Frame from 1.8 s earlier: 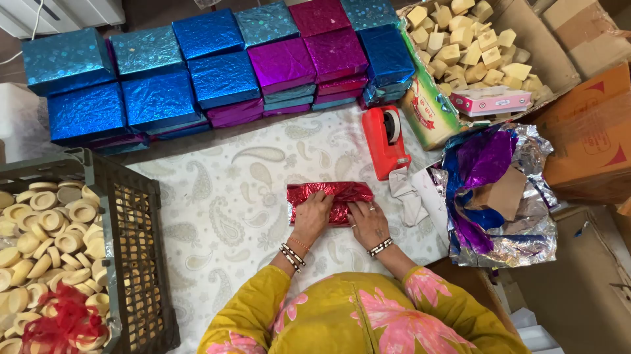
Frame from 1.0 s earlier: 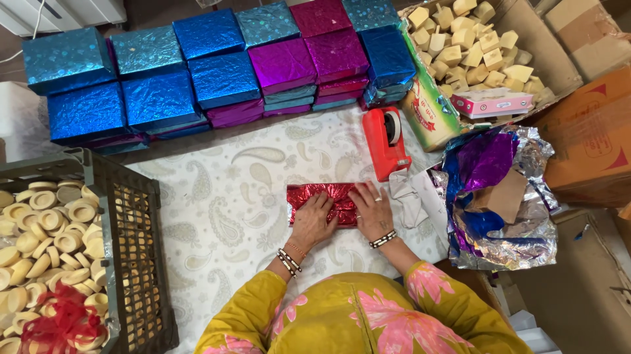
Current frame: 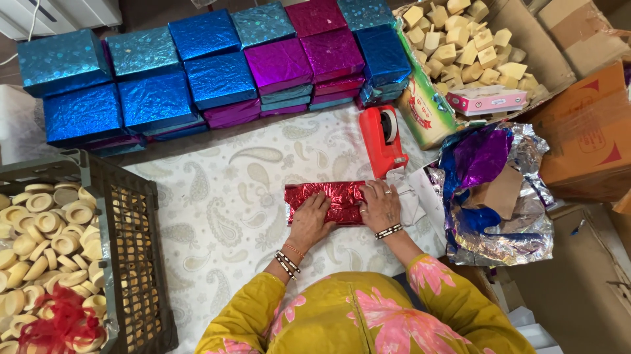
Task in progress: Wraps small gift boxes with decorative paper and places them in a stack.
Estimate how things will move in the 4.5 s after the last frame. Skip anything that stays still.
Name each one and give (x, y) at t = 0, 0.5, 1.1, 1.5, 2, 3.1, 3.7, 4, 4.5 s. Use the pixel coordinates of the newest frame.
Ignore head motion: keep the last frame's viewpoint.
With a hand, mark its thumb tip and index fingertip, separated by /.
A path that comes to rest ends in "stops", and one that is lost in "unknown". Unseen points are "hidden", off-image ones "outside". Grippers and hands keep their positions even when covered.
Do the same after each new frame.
left hand: (333, 224)/(328, 198) (334, 225)/(328, 198) (334, 225)/(328, 198) (337, 224)/(328, 199) (302, 206)/(296, 191) (326, 226)/(324, 195) stops
right hand: (364, 205)/(362, 188) (364, 205)/(357, 187) (364, 198)/(365, 185) (339, 223)/(336, 200) (341, 222)/(335, 201) (341, 221)/(334, 200) (344, 219)/(337, 202) (381, 200)/(381, 183) (393, 210)/(396, 192)

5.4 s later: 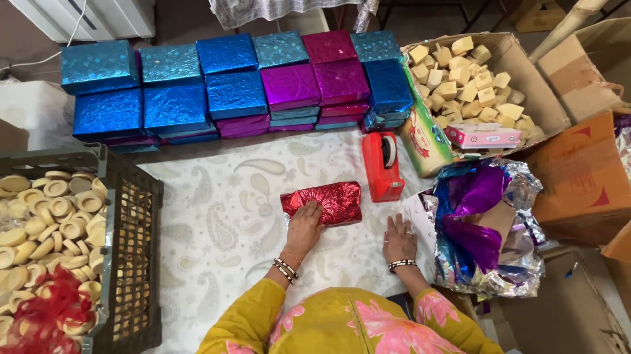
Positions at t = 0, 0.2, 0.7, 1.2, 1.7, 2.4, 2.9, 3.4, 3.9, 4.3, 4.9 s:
right hand: (386, 235)/(390, 216) (385, 235)/(388, 217) (383, 229)/(387, 216) (342, 224)/(341, 200) (355, 223)/(353, 206) (379, 194)/(410, 168) (371, 189)/(404, 172) (393, 173)/(394, 173) (388, 169)/(391, 170) (390, 176)/(392, 171) (388, 186)/(393, 185)

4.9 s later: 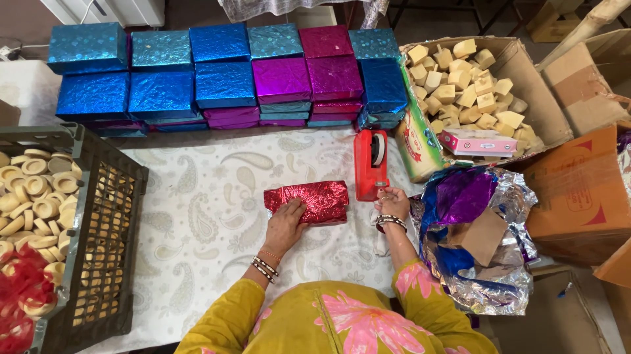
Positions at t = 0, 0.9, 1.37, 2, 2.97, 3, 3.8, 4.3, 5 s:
left hand: (306, 225)/(304, 204) (306, 226)/(305, 205) (307, 225)/(304, 204) (308, 223)/(303, 202) (308, 223)/(302, 203) (309, 223)/(302, 203) (308, 226)/(297, 197) (297, 229)/(294, 213) (298, 229)/(294, 214)
right hand: (380, 190)/(385, 189) (379, 190)/(379, 194) (379, 189)/(379, 192) (342, 197)/(340, 197) (326, 209)/(343, 217) (327, 209)/(344, 217) (317, 223)/(308, 208) (320, 222)/(308, 208) (383, 182)/(388, 177)

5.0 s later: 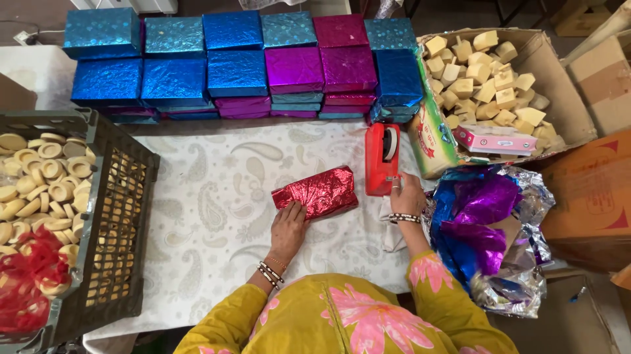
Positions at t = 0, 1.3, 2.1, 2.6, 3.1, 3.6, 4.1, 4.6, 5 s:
right hand: (396, 178)/(401, 172) (393, 181)/(401, 178) (410, 175)/(393, 186) (393, 179)/(389, 186) (390, 184)/(389, 187) (391, 184)/(390, 187) (392, 183)/(392, 185) (356, 192)/(354, 191) (312, 204)/(315, 205)

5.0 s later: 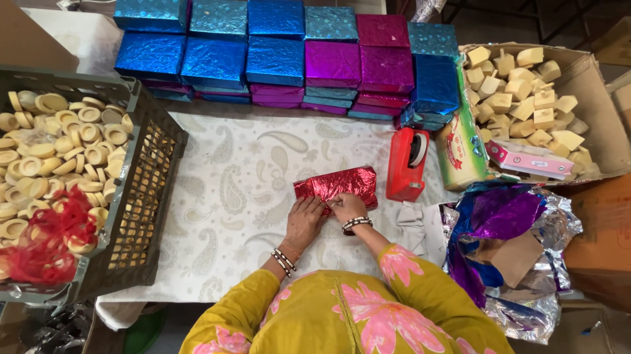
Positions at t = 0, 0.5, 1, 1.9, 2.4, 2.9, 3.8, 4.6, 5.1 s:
small box wrapped in red foil: (336, 191) (334, 191) (335, 191) (339, 207) (345, 195) (342, 205) (341, 206) stops
left hand: (325, 217)/(323, 203) (324, 217)/(322, 204) (322, 212)/(321, 202) (324, 207)/(315, 205) (325, 212)/(325, 185) (329, 217)/(327, 193) (337, 210)/(333, 189) (329, 203)/(330, 197) (329, 202)/(328, 197)
right hand: (328, 202)/(332, 203) (326, 202)/(339, 209) (350, 217)/(358, 226) (354, 214)/(354, 216) (358, 209)/(363, 193) (351, 217)/(360, 198) (350, 205)/(354, 191) (366, 215)/(368, 196) (357, 211)/(360, 207)

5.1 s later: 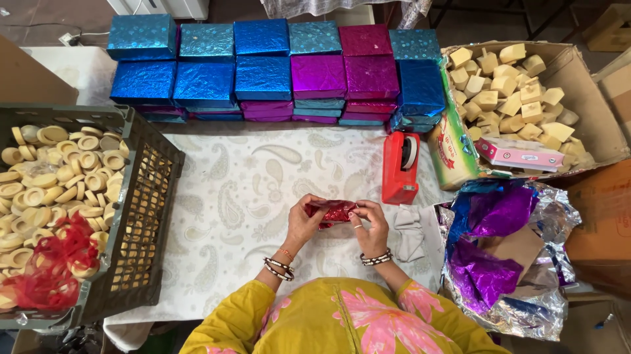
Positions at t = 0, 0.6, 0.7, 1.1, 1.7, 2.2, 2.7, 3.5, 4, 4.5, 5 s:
left hand: (324, 208)/(323, 204) (325, 208)/(322, 199) (326, 210)/(316, 194) (317, 212)/(312, 209) (327, 221)/(322, 199) (330, 212)/(329, 198) (328, 213)/(331, 201) (329, 211)/(330, 201) (328, 210)/(327, 199) (318, 214)/(313, 207) (320, 210)/(319, 205)
right hand: (353, 215)/(355, 210) (349, 211)/(350, 199) (349, 210)/(350, 201) (352, 209)/(352, 199) (353, 209)/(353, 200) (351, 211)/(351, 203) (351, 210)/(352, 196) (359, 212)/(356, 207) (349, 210)/(350, 198) (350, 210)/(349, 203) (350, 210)/(349, 204)

